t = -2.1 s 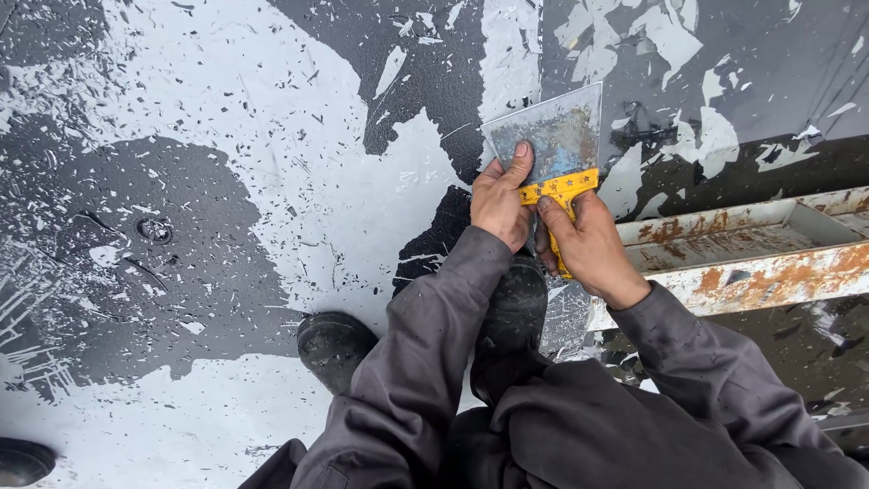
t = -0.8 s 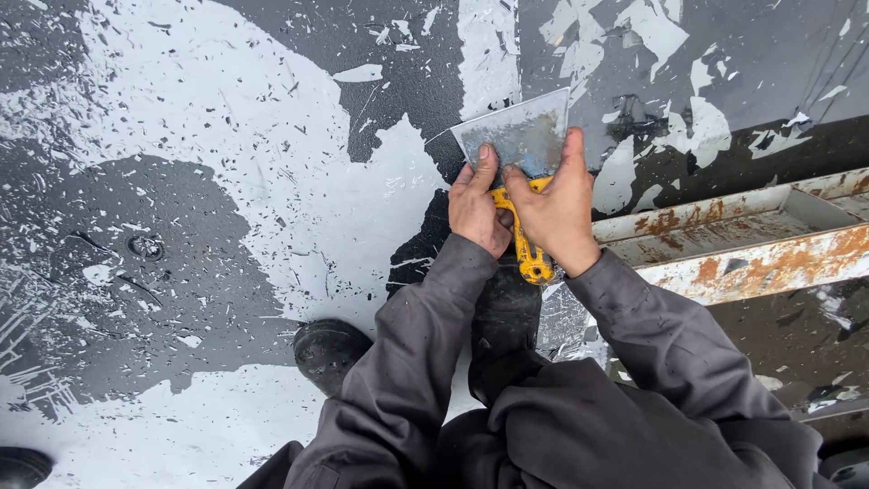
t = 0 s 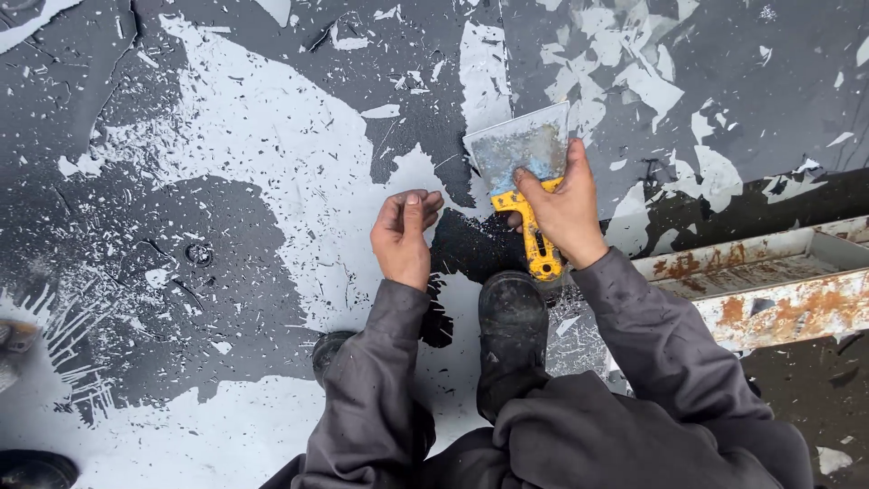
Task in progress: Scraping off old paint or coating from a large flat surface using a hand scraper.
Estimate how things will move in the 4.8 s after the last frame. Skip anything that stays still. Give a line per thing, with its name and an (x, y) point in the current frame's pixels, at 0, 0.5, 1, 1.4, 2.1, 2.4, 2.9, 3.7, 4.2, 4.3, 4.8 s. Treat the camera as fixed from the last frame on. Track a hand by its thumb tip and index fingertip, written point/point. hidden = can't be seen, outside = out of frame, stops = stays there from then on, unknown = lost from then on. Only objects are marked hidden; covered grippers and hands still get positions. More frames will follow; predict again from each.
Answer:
wide metal scraper with yellow handle: (527, 179) (431, 122) (519, 84) (525, 90) (516, 77) (427, 110) (553, 58) (376, 140) (349, 163) (392, 154) (495, 150)
left hand: (414, 198)/(431, 199) (385, 222)/(381, 226) (387, 220)/(381, 225) (386, 220)/(381, 224) (387, 222)/(381, 229) (391, 226)/(385, 231) (390, 224)/(381, 231) (388, 217)/(382, 226) (383, 216)/(377, 224) (380, 218)/(375, 225) (384, 150)/(372, 95)
right hand: (519, 174)/(541, 146) (425, 113)/(443, 54) (503, 79)/(526, 33) (494, 83)/(522, 21) (520, 71)/(546, 32) (419, 110)/(437, 66) (524, 52)/outside (371, 135)/(372, 82) (353, 162)/(365, 103) (383, 155)/(399, 111) (492, 140)/(510, 111)

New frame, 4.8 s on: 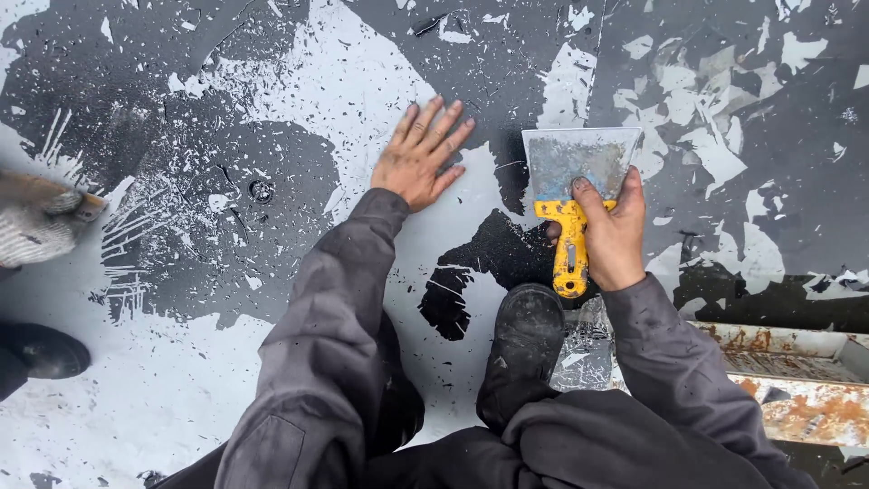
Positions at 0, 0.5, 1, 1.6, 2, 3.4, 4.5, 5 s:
wide metal scraper with yellow handle: (577, 194) (547, 186) (644, 205) (458, 241) (465, 182) (458, 186) (453, 180) (443, 178)
left hand: (466, 167)/(471, 116) (248, 108)/(281, 78) (254, 307)/(281, 274) (461, 228)/(464, 230) (468, 166)/(469, 174) (459, 150)/(463, 164) (453, 137)/(447, 151) (445, 136)/(452, 149)
right hand: (579, 184)/(600, 164) (552, 177)/(565, 157) (660, 189)/(673, 155) (476, 230)/(471, 226) (483, 194)/(475, 190) (486, 169)/(472, 174) (480, 152)/(471, 152) (468, 160)/(461, 162)

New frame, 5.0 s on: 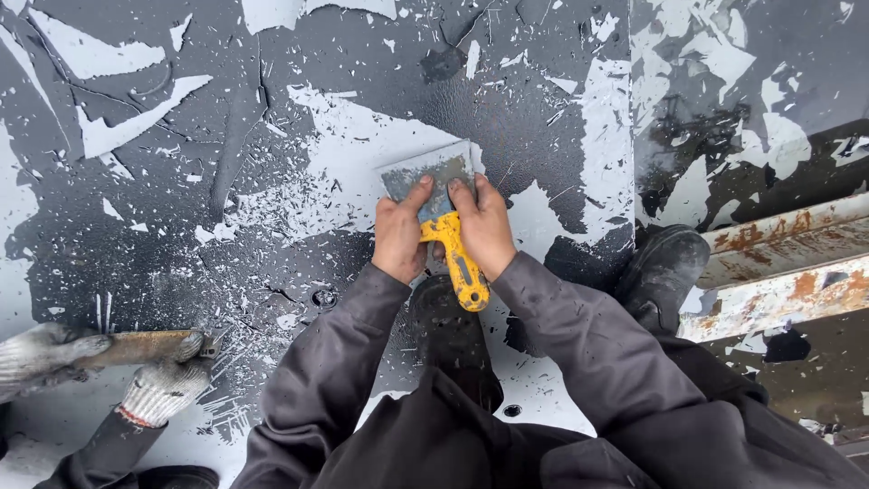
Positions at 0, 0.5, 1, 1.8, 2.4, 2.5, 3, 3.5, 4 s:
wide metal scraper with yellow handle: (439, 211) (427, 211) (428, 189) (370, 98) (415, 189) (400, 182) (328, 159) (325, 262) (434, 220)
left hand: (426, 175)/(438, 180) (426, 174)/(426, 178) (426, 151)/(433, 155) (347, 72)/(359, 82) (396, 164)/(407, 158) (377, 148)/(382, 153) (282, 131)/(313, 135) (346, 247)/(377, 228) (420, 194)/(432, 193)
right hand: (456, 183)/(451, 184) (450, 192)/(443, 190) (451, 162)/(441, 164) (380, 69)/(381, 72) (429, 159)/(423, 160) (411, 141)/(408, 143) (331, 115)/(339, 106) (304, 266)/(310, 239) (460, 206)/(451, 200)

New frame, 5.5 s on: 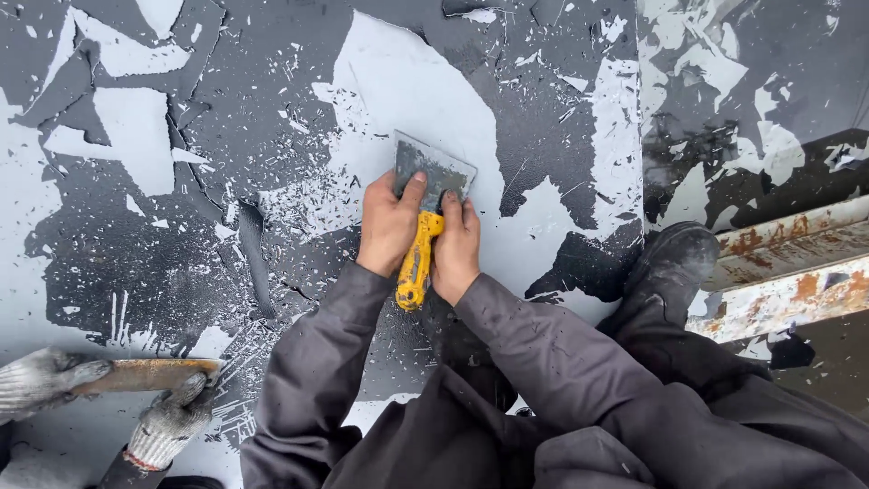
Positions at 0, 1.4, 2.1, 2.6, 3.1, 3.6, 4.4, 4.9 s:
wide metal scraper with yellow handle: (426, 204) (446, 112) (297, 189) (457, 178) (468, 145) (461, 147) (414, 152) (470, 145)
left hand: (417, 173)/(422, 174) (437, 81)/(441, 90) (272, 186)/(292, 164) (454, 145)/(457, 150) (465, 108)/(468, 112) (451, 109)/(456, 115) (394, 123)/(401, 119) (460, 108)/(463, 113)
right hand: (449, 194)/(435, 189) (469, 102)/(460, 101) (296, 156)/(309, 145) (484, 169)/(474, 166) (491, 136)/(481, 132) (482, 129)/(474, 127) (436, 130)/(426, 127) (491, 128)/(481, 127)

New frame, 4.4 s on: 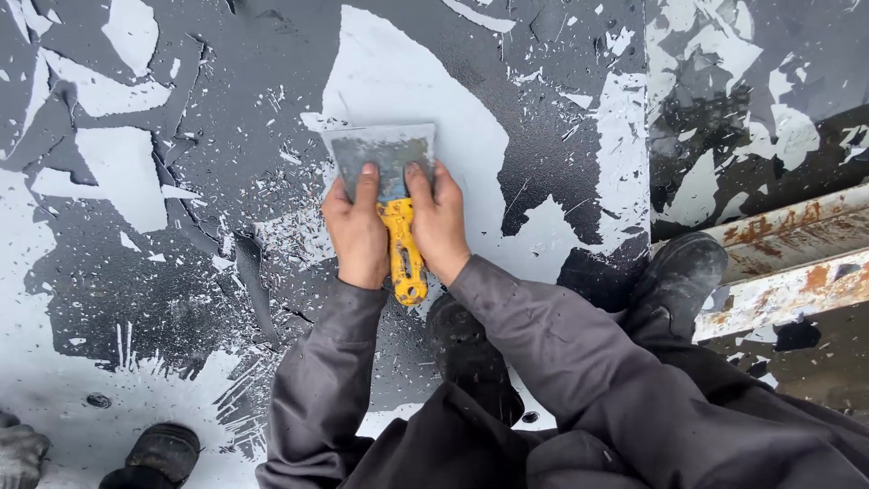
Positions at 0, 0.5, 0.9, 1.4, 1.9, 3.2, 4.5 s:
wide metal scraper with yellow handle: (391, 194) (451, 180) (426, 74) (447, 188) (417, 97) (401, 222) outside
left hand: (366, 168)/(374, 160) (436, 146)/(441, 148) (394, 52)/(408, 49) (430, 155)/(438, 158) (383, 80)/(397, 80) (445, 316)/(457, 312) (467, 305)/(457, 307)
right hand: (412, 170)/(404, 164) (473, 160)/(462, 158) (450, 26)/(440, 22) (469, 169)/(461, 170) (423, 46)/(415, 43) (405, 225)/(412, 206) outside

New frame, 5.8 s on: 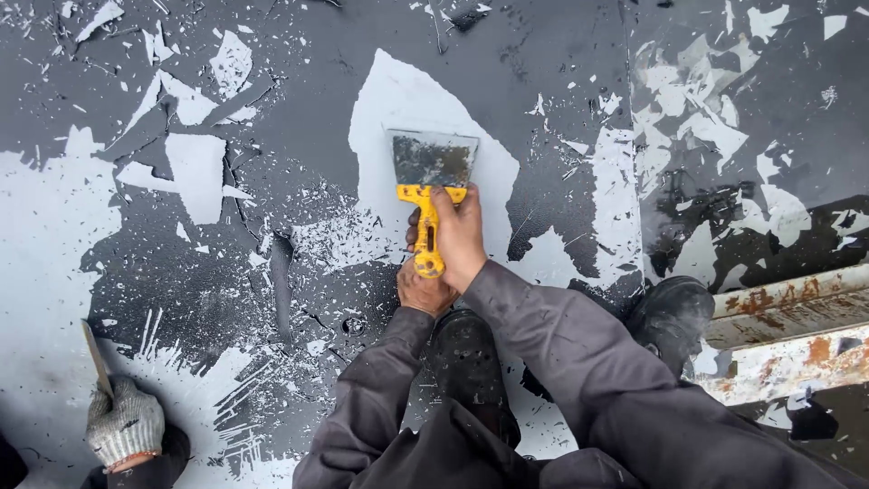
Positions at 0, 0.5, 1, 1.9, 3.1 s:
wide metal scraper with yellow handle: (432, 183) (430, 190) (429, 197) (721, 77) (681, 178)
left hand: (457, 264)/(444, 256) (440, 248)/(434, 251) (447, 270)/(432, 252) stops

